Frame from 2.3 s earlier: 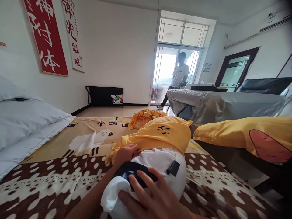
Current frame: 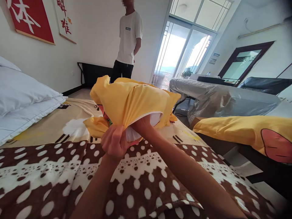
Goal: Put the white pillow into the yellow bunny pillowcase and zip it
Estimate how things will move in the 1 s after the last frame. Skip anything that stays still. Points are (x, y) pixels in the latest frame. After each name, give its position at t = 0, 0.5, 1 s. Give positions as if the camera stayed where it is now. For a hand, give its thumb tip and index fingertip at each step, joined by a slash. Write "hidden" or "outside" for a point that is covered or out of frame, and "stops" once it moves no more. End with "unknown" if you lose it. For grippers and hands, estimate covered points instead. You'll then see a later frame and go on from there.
white pillow: (141, 127) (144, 133) (149, 131)
yellow bunny pillowcase: (134, 103) (131, 112) (128, 111)
left hand: (126, 129)/(127, 128) (121, 125)/(127, 120) (124, 129)/(128, 128)
right hand: (125, 113)/(124, 107) (124, 144)/(125, 137) unknown

